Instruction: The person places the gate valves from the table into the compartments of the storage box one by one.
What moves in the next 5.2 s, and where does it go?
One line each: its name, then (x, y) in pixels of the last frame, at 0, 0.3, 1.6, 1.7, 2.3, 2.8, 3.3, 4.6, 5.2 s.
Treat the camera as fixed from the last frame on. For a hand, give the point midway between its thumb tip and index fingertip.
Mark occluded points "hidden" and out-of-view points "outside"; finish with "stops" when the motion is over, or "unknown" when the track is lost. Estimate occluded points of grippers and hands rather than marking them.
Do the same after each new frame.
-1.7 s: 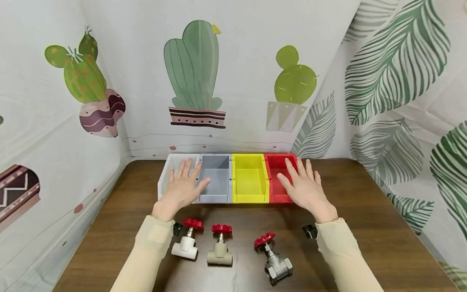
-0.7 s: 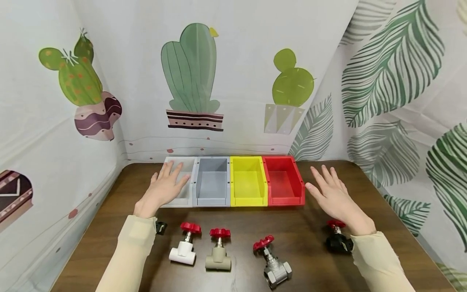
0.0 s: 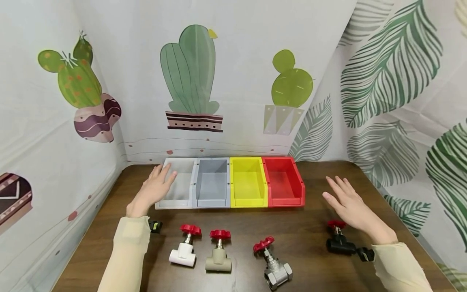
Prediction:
black gate valve with red handwheel: (339, 239) (339, 239) (339, 239) (339, 239) (339, 239) (337, 237) (332, 233) (302, 193) (292, 185)
left hand: (174, 168) (170, 168) (164, 173) (165, 174) stops
right hand: (329, 186) (334, 191) (337, 227) (338, 228) (337, 237) (334, 239) (329, 235) (301, 193) (292, 183)

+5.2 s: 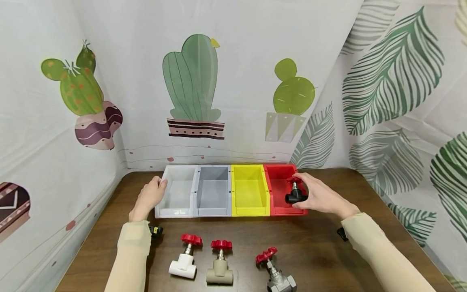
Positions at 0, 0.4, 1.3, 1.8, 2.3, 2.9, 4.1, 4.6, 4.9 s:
black gate valve with red handwheel: (295, 192) (290, 191) (280, 189) (278, 193) (279, 193) (284, 196) stops
right hand: (294, 191) (288, 190) (281, 188) (279, 192) (279, 190) (281, 187) (287, 224) (284, 264) (279, 272)

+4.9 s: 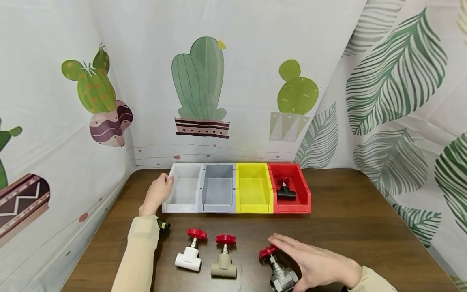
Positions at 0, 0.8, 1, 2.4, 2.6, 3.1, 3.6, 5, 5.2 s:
silver metal gate valve with red handwheel: (278, 271) (278, 272) (278, 273) (267, 236) (261, 225) (255, 203) (252, 187) (248, 188) (247, 188)
right hand: (281, 267) (278, 270) (277, 271) (266, 235) (261, 224) (254, 201) (251, 185) (248, 186) (248, 187)

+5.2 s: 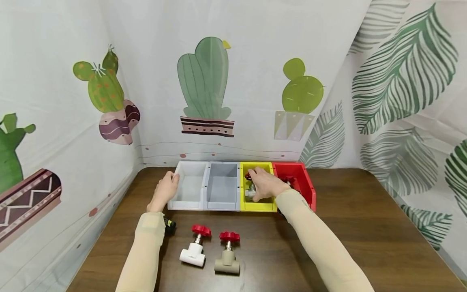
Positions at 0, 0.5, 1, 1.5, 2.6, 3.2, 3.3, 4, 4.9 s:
right hand: (252, 186) (253, 188) (253, 189) (252, 183) (294, 164) (308, 170) (308, 171) (308, 176) (309, 177)

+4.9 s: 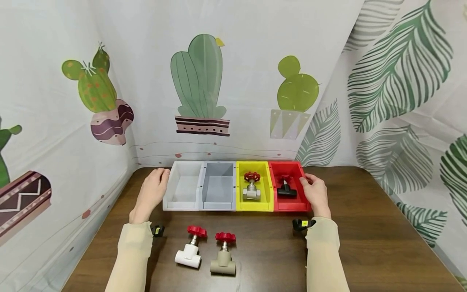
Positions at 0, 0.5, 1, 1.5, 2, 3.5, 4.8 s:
beige gate valve with red handwheel: (224, 255) (224, 255) (224, 255) (224, 255) (225, 257) (221, 203) (224, 187)
left hand: (170, 172) (208, 216) (228, 247) (230, 256) (228, 257) (224, 202) (226, 184)

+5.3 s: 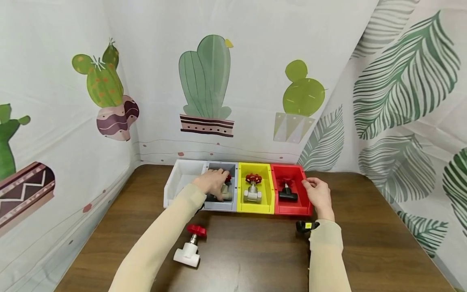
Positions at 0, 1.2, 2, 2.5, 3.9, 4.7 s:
white gate valve with red handwheel: (190, 248) (190, 248) (190, 248) (193, 238) (194, 229) (186, 191)
left hand: (228, 188) (212, 197) (197, 240) (198, 244) (196, 231) (190, 193)

